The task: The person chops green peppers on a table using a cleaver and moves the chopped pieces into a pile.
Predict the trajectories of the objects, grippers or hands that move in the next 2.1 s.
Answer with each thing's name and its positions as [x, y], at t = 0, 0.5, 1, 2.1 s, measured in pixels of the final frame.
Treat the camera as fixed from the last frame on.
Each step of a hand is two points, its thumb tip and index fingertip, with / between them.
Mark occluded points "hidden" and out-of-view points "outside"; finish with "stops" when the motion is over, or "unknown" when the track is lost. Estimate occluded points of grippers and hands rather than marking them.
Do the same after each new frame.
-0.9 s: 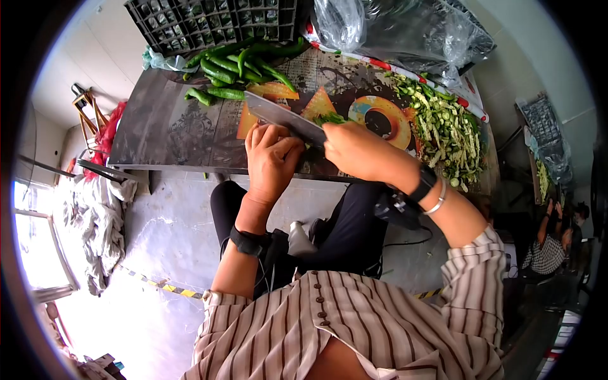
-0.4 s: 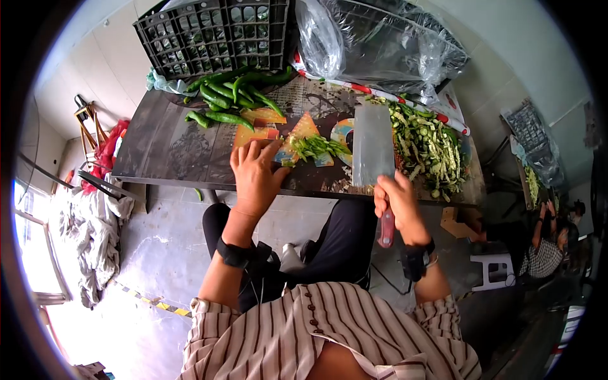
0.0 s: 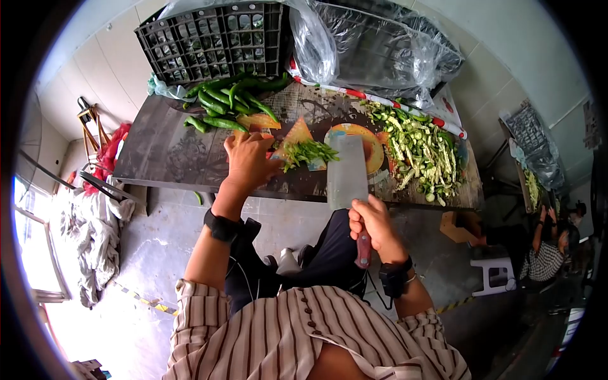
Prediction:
cleaver with reddish handle: [350, 188] [317, 190] [317, 189] [353, 127]
left hand: [278, 160]/[273, 140] [296, 153]/[298, 144] [255, 150]/[259, 134] [254, 154]/[255, 138]
right hand: [353, 198]/[356, 202] [318, 197]/[321, 201] [321, 198]/[324, 203] [363, 137]/[367, 147]

